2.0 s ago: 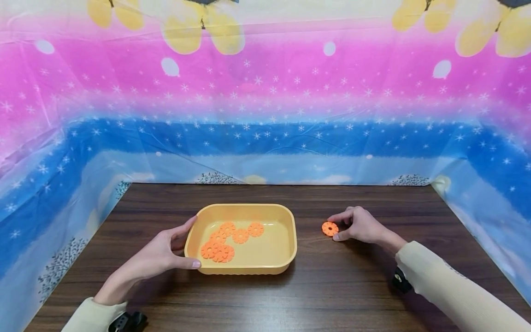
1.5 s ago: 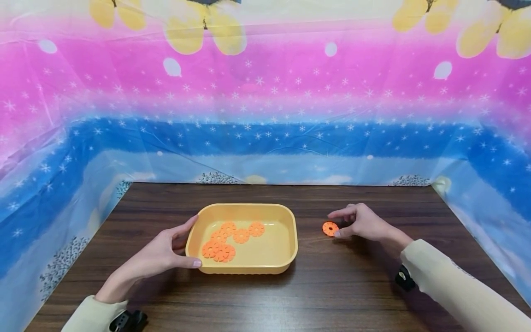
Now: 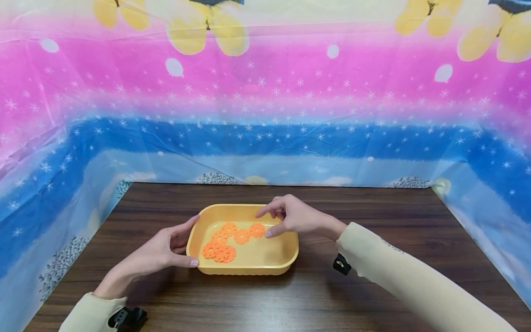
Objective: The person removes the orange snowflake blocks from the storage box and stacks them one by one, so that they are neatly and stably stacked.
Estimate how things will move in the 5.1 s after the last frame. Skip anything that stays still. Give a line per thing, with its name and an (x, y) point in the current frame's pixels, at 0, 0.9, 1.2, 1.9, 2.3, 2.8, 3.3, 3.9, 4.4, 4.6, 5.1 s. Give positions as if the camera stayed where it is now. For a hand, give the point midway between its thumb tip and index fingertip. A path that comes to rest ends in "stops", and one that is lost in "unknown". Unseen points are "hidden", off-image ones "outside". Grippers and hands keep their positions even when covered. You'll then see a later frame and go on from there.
right hand: (256, 223) (239, 235) (238, 237) (239, 238) (239, 237) (239, 237) (240, 238) (240, 241) (240, 241) (239, 240) (238, 232)

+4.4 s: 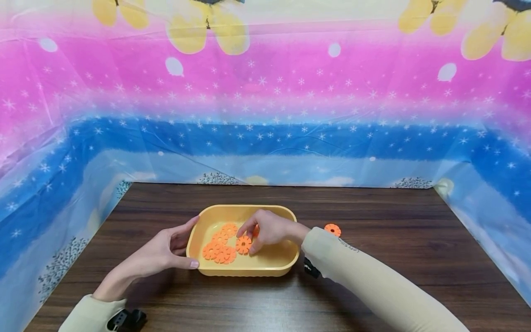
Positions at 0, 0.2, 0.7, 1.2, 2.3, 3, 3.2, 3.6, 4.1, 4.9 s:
orange snowflake block: (244, 244) (242, 244) (241, 235) (255, 228) (304, 217) (324, 222) (329, 223) (334, 226) (334, 228) (333, 231)
right hand: (241, 242) (240, 241) (238, 233) (252, 225) (298, 214) (317, 219) (321, 221) (327, 223) (327, 225) (326, 227)

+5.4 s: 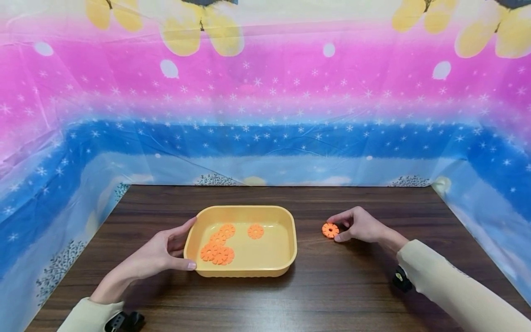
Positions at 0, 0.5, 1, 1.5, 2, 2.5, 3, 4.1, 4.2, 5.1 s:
right hand: (323, 227) (322, 226) (323, 226) (318, 223) (299, 221) (282, 219) (264, 219) (250, 223) (250, 224) (246, 231)

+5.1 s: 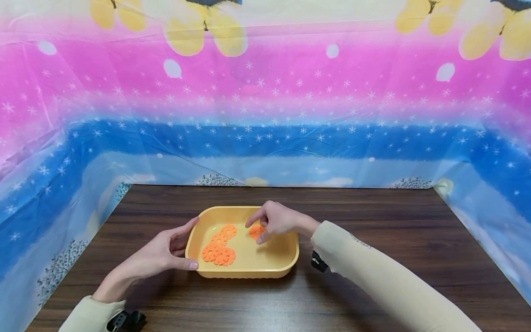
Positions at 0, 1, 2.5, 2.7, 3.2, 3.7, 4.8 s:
orange snowflake block: (257, 232) (257, 233) (245, 244) (245, 244) (246, 244) (246, 245) (246, 233)
right hand: (248, 232) (251, 231) (244, 240) (244, 240) (245, 241) (244, 242) (242, 231)

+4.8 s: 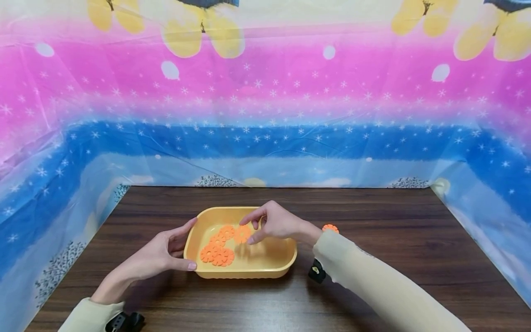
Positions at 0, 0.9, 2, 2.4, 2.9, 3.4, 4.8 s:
orange snowflake block: (244, 233) (262, 225) (311, 221) (322, 223) (330, 227) stops
right hand: (240, 231) (260, 223) (307, 219) (317, 221) (325, 224) stops

